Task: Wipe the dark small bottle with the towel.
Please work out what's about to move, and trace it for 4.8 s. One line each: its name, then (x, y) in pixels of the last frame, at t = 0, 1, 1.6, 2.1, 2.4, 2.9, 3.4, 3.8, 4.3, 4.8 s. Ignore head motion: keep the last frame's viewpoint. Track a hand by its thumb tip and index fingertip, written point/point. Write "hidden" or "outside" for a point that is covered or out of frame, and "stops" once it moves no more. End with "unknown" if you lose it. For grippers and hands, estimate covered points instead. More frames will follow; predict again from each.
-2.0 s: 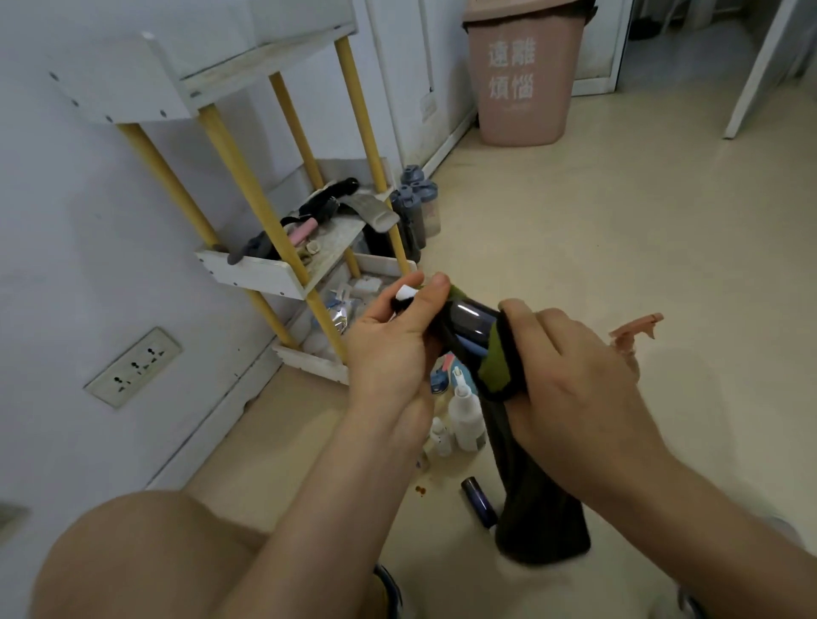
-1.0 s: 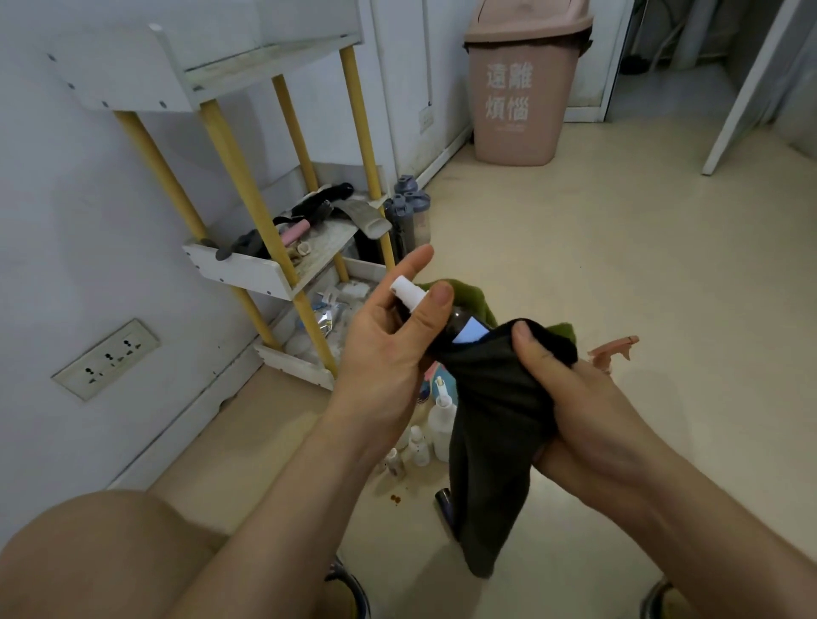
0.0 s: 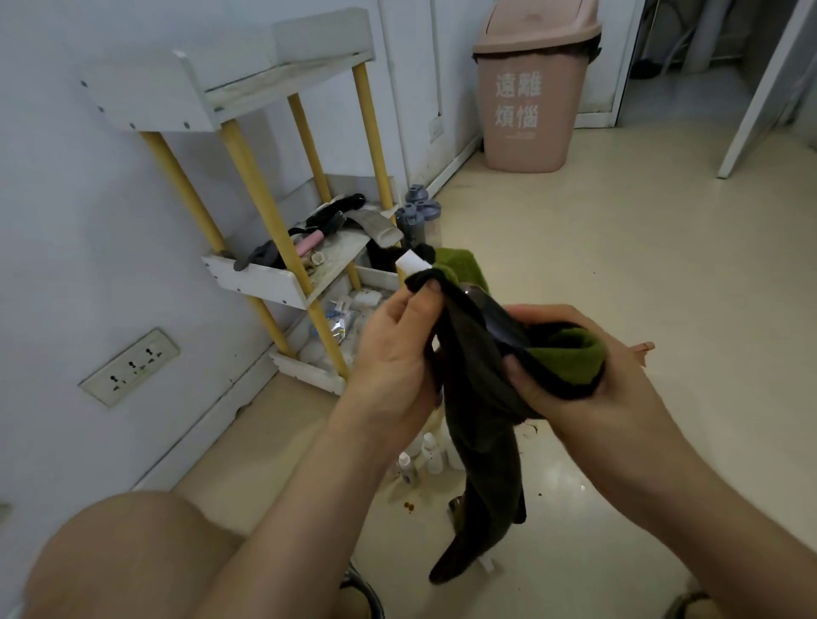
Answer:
small dark spray bottle with blue label: (492, 319) (497, 317) (430, 278) (467, 312) (461, 282) (528, 350) (551, 392) (537, 355) (530, 375) (558, 431)
green and dark gray towel: (483, 396) (493, 430) (506, 394) (502, 456) (488, 425) (502, 441) (484, 434) (531, 467) (500, 442) (505, 471)
left hand: (434, 281)/(462, 287) (450, 310)/(474, 305) (463, 301)/(486, 291) (488, 322)/(506, 331) (449, 294)/(472, 321) (476, 320)/(498, 332) (483, 321)/(502, 317) (558, 364)/(546, 301) (476, 320)/(500, 304) (508, 424)/(507, 387)
right hand: (487, 366)/(494, 318) (538, 399)/(509, 325) (532, 329)/(495, 333) (490, 401)/(491, 368) (548, 365)/(520, 366) (507, 365)/(483, 346) (539, 293)/(537, 327) (523, 354)/(511, 306) (505, 340)/(494, 293) (530, 458)/(525, 435)

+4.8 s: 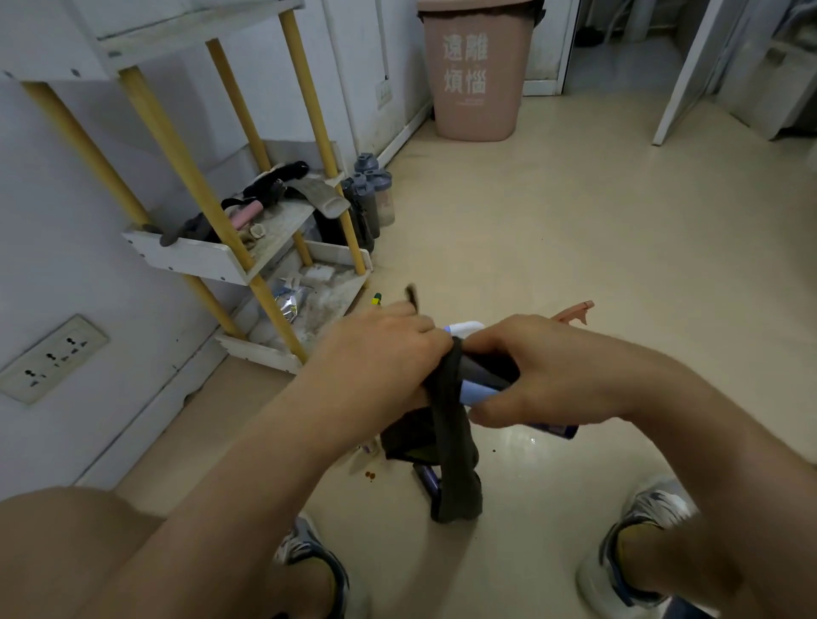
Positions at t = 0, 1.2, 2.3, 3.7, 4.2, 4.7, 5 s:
small dark spray bottle with blue label: (492, 383) (472, 337) (596, 282) (505, 386) (464, 350) (465, 334) (473, 321)
green and dark gray towel: (446, 428) (419, 382) (462, 354) (433, 397) (436, 394) (444, 416) (431, 396)
left hand: (448, 382)/(447, 346) (408, 327)/(425, 270) (408, 290)/(436, 307) (443, 306)/(449, 297) (462, 310)/(456, 293) (433, 305)/(443, 312) (401, 276)/(418, 282)
right hand: (466, 411)/(460, 390) (418, 343)/(427, 275) (557, 264)/(568, 252) (459, 419)/(473, 416) (431, 333)/(460, 317) (429, 356)/(450, 338) (412, 330)/(420, 286)

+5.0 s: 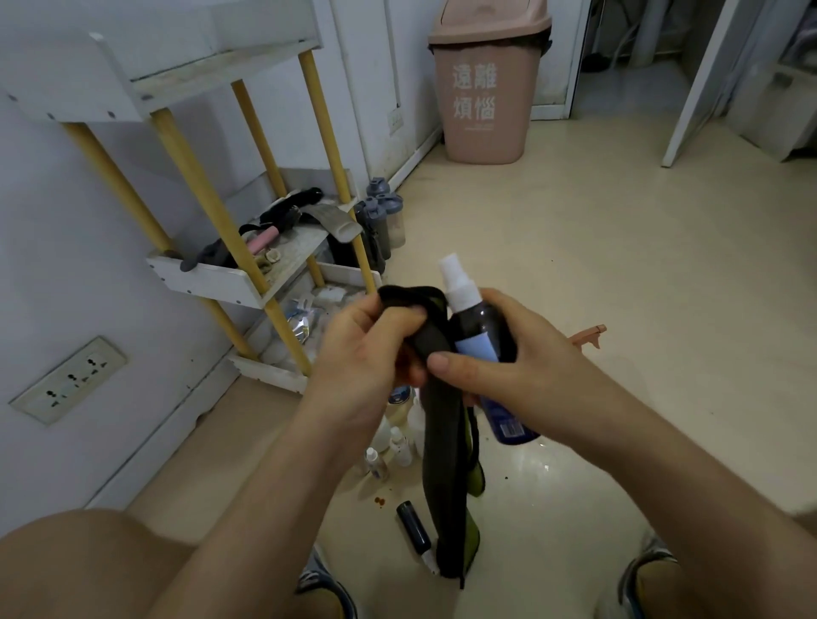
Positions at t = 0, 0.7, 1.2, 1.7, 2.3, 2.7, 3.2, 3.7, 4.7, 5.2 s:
small dark spray bottle with blue label: (485, 355) (462, 287) (369, 222) (328, 181) (386, 214) (453, 248) (558, 184) (421, 314) (445, 323) (428, 286)
green and dark gray towel: (444, 428) (443, 391) (420, 398) (417, 373) (428, 359) (454, 377) (400, 379) (396, 261) (412, 334) (417, 373)
left hand: (414, 307)/(431, 313) (408, 264)/(442, 258) (411, 245)/(433, 263) (369, 186)/(374, 196) (426, 247)/(429, 240) (472, 271)/(459, 276) (354, 232)/(381, 253) (373, 217)/(400, 211) (384, 244)/(413, 241) (361, 246)/(415, 239)
right hand: (425, 364)/(433, 319) (418, 322)/(427, 239) (411, 328)/(380, 251) (397, 249)/(356, 299) (405, 311)/(389, 267) (443, 239)/(436, 249) (570, 115)/(542, 133) (397, 249)/(377, 309) (413, 291)/(412, 320) (406, 275)/(424, 290)

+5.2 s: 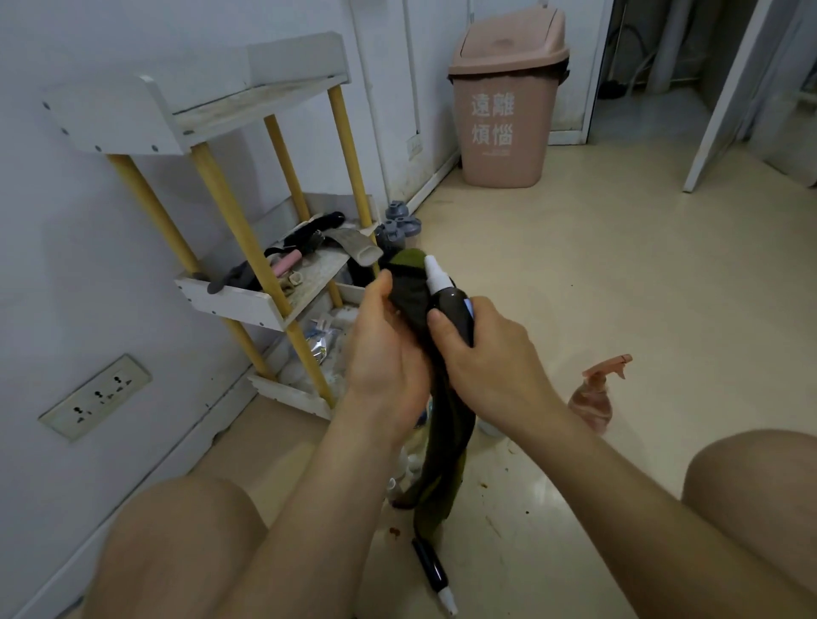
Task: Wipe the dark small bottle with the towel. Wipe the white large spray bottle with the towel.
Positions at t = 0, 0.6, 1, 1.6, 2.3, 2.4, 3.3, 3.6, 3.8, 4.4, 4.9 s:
small dark spray bottle with blue label: (454, 319) (436, 339) (454, 364) (506, 375) (564, 427) (554, 418) (611, 451) (630, 432) (632, 437) (608, 446) (605, 444)
green and dark gray towel: (443, 408) (443, 436) (441, 442) (489, 430) (484, 491) (489, 500) (545, 461) (567, 467) (568, 467) (554, 470) (526, 462)
left hand: (389, 278)/(444, 274) (423, 278)/(442, 306) (419, 253)/(431, 289) (481, 259)/(479, 285) (562, 334)/(541, 360) (544, 355)/(523, 381) (603, 406)/(579, 410) (593, 425)/(592, 426) (572, 436)/(579, 435) (533, 454)/(554, 451) (515, 425)/(521, 417)
right hand: (433, 308)/(450, 323) (415, 363)/(441, 343) (424, 370)/(432, 375) (487, 389)/(498, 398) (537, 434)/(537, 436) (541, 444)/(555, 442) (595, 449)/(583, 454) (611, 426)/(607, 428) (610, 437)/(622, 433) (598, 448)/(610, 449) (520, 420)/(514, 443)

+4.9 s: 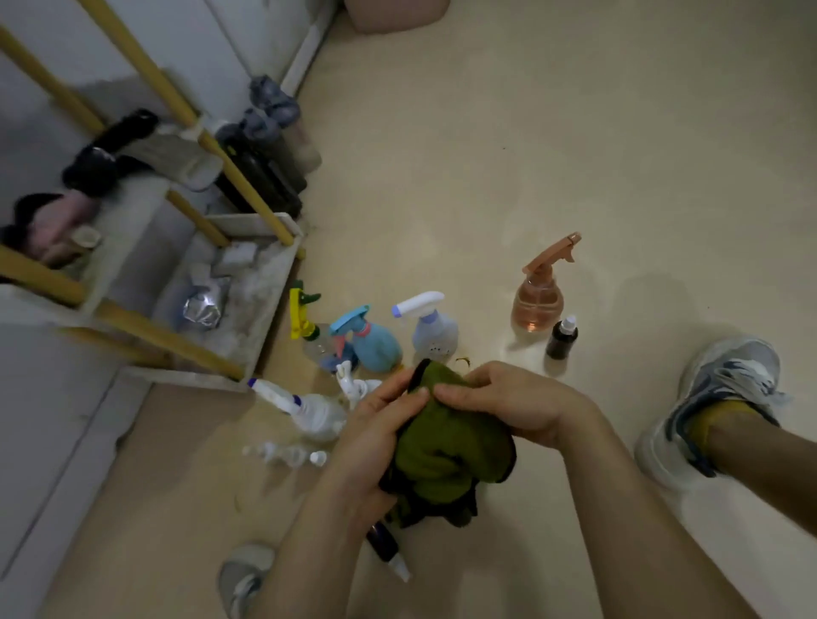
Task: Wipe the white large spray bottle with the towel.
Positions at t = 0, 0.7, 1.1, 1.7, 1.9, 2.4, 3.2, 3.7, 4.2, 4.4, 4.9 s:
green and dark gray towel: (449, 444) (441, 499) (435, 465) outside (287, 452) outside (248, 564) outside (209, 446) (197, 510) outside
large white trigger spray bottle: (359, 389) (365, 409) (373, 397) (232, 288) (193, 297) (146, 313) (173, 256) (212, 219) (297, 156) (253, 174) (151, 170)
left hand: (427, 396)/(437, 376) (382, 433)/(342, 410) (393, 407)/(360, 385) (133, 334)/(142, 282) (22, 386)/(68, 305) outside/(41, 322) outside/(12, 323) outside/(122, 287) outside outside unknown
right hand: (431, 390)/(433, 415) (454, 437)/(443, 444) (456, 438)/(443, 431) (122, 533)/(56, 403) (68, 499)/(113, 291) (133, 595)/(13, 288) (49, 501)/(95, 323) (27, 552)/(79, 349) (119, 416)/(234, 217) (76, 459)/(182, 268) outside/(112, 262)

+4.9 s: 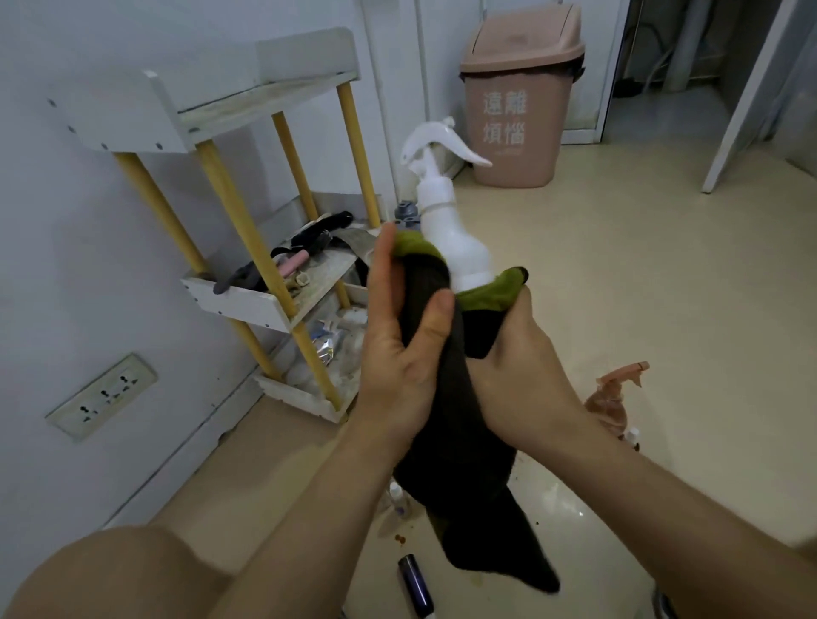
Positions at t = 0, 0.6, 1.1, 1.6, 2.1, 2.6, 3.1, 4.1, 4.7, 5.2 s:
green and dark gray towel: (457, 421) (427, 412) (442, 373) (409, 382) (446, 405) (429, 391) (403, 423) (455, 375) (477, 362) (451, 369)
large white trigger spray bottle: (457, 262) (420, 270) (419, 260) (387, 285) (405, 283) (416, 251) (398, 276) (420, 253) (550, 241) (470, 273)
left hand: (450, 289)/(404, 223) (406, 267)/(435, 280) (442, 298)/(443, 261) (416, 299)/(413, 285) (459, 348)/(458, 312) (411, 264)/(424, 290) (418, 286)/(419, 296) (473, 326)/(422, 284) (473, 367)/(426, 282) (400, 319)/(422, 315)
right hand: (428, 321)/(474, 293) (402, 359)/(432, 280) (443, 360)/(464, 301) (391, 375)/(419, 290) (417, 361)/(423, 288) (433, 254)/(423, 292) (406, 320)/(397, 290) (455, 296)/(441, 295) (498, 270)/(499, 280) (425, 330)/(451, 301)

